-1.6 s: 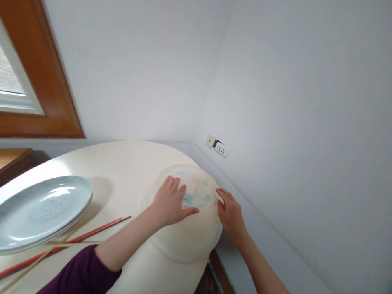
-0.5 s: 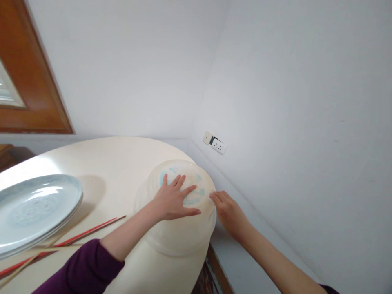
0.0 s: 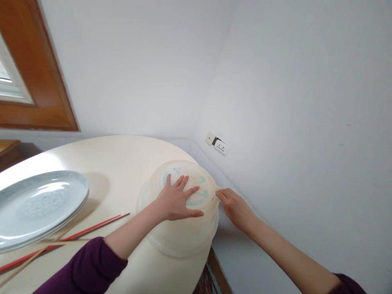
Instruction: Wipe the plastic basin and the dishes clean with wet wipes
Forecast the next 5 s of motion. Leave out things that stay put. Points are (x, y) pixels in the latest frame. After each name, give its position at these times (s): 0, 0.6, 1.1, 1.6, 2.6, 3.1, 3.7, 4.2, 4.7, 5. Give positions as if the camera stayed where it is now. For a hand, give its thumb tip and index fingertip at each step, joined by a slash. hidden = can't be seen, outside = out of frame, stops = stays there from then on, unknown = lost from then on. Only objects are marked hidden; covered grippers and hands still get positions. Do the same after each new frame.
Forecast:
white wet wipe: (217, 197) hidden hidden (229, 193) (214, 211) (222, 196) (205, 175) (184, 156) (178, 185) (165, 181)
left hand: (205, 216)/(200, 187) (205, 215)/(200, 186) (205, 215)/(199, 186) (205, 215)/(198, 186) (199, 210)/(194, 184) (197, 213)/(196, 189) unknown
right hand: (223, 203)/(213, 202) (221, 203)/(210, 201) (223, 205)/(211, 202) (226, 196)/(217, 191) (215, 215)/(209, 200) (221, 204)/(218, 189) (206, 178)/(198, 169) (185, 153)/(177, 151) (177, 179)/(176, 173) (169, 173)/(170, 167)

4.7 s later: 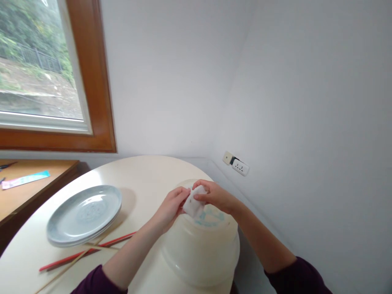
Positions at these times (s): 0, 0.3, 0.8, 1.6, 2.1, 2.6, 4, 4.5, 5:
translucent plastic basin with blue print: (201, 236) (201, 236) (201, 236) (199, 233) (208, 236) (204, 232) (214, 233) (219, 241) (223, 255)
white wet wipe: (195, 203) (183, 197) (192, 196) (182, 214) (175, 226) (225, 254) (248, 234) (233, 180) hidden
left hand: (192, 189)/(190, 196) (184, 194)/(178, 195) (182, 205)/(181, 195) (189, 242)/(165, 205) (189, 252)/(169, 207) (187, 247)/(168, 205) (176, 226)/(178, 228) (178, 213)/(179, 223) (180, 200)/(187, 223)
right hand: (194, 196)/(193, 190) (187, 190)/(187, 185) (194, 185)/(188, 187) (179, 186)/(174, 185) (181, 226)/(174, 233) (231, 253)/(219, 249) (247, 235)/(237, 224) (234, 181)/(228, 177) (197, 184)/(198, 184)

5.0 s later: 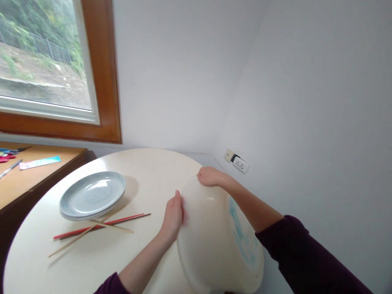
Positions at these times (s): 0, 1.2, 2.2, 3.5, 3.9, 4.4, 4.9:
translucent plastic basin with blue print: (216, 238) (208, 213) (217, 225) (217, 232) (223, 246) (212, 242) (198, 214)
white wet wipe: hidden (210, 183) (239, 156) (246, 167) (214, 183) (205, 172) (229, 160)
left hand: (180, 188)/(184, 210) (175, 181)/(179, 200) (178, 204)/(174, 223) (164, 217)/(162, 229) (190, 188)/(177, 207) (192, 178)/(181, 195) (158, 170)/(146, 188)
right hand: (197, 177)/(198, 176) (214, 186)/(200, 174) (243, 154)/(232, 159) (240, 166)/(232, 175) (218, 182)/(210, 188) (213, 172)/(210, 182) (229, 157)/(223, 167)

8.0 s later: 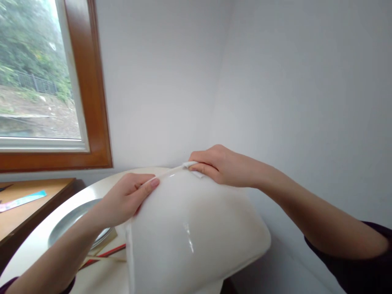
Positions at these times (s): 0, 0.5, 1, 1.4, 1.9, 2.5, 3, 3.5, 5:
translucent plastic basin with blue print: (195, 233) (179, 200) (172, 185) (182, 178) (178, 179) (175, 196) (181, 201) (191, 209) (193, 229)
white wet wipe: (193, 168) (184, 197) (179, 215) (176, 225) (182, 246) (197, 252) (194, 153) hidden (205, 207)

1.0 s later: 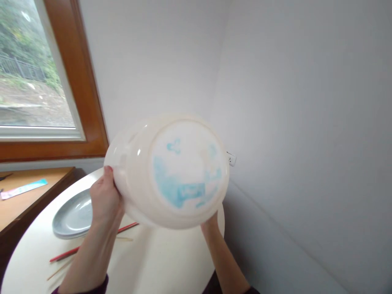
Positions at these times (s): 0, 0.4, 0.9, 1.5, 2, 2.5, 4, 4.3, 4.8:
translucent plastic basin with blue print: (170, 171) (180, 164) (176, 166) (174, 182) (179, 187) (189, 194) (192, 212) (189, 207) (188, 206)
white wet wipe: (178, 200) (176, 209) (181, 228) (196, 232) (192, 139) hidden (204, 192) (180, 192) (204, 179)
left hand: (109, 166)/(120, 171) (145, 182)/(155, 196) (141, 172)/(150, 185) (143, 184)/(151, 197) (150, 189)/(159, 199) (151, 186)/(158, 203) (190, 220)/(193, 204) (194, 230)/(194, 209) (197, 228)/(193, 209)
right hand: (203, 191)/(199, 184) (179, 198)/(178, 195) (190, 226)/(183, 223) (200, 226)/(197, 226) (197, 137)/(190, 130) (172, 187)/(158, 176) (200, 191)/(195, 190) (178, 191)/(173, 194) (205, 177)/(203, 181)

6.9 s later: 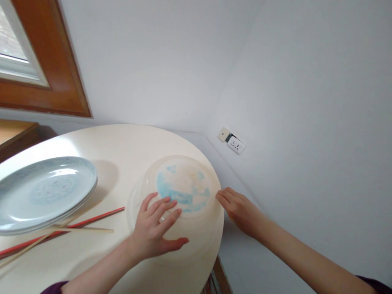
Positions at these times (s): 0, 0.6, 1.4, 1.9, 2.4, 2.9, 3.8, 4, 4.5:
white wet wipe: hidden hidden hidden hidden (231, 208) (229, 202) (224, 188) (227, 199) (224, 192)
right hand: (227, 202)/(217, 205) (227, 202)/(217, 204) (231, 201)/(216, 203) (228, 202)/(216, 204) (226, 198)/(224, 199) (224, 199)/(224, 201) (219, 186)/(219, 186) (218, 195)/(219, 196) (227, 194)/(224, 201)

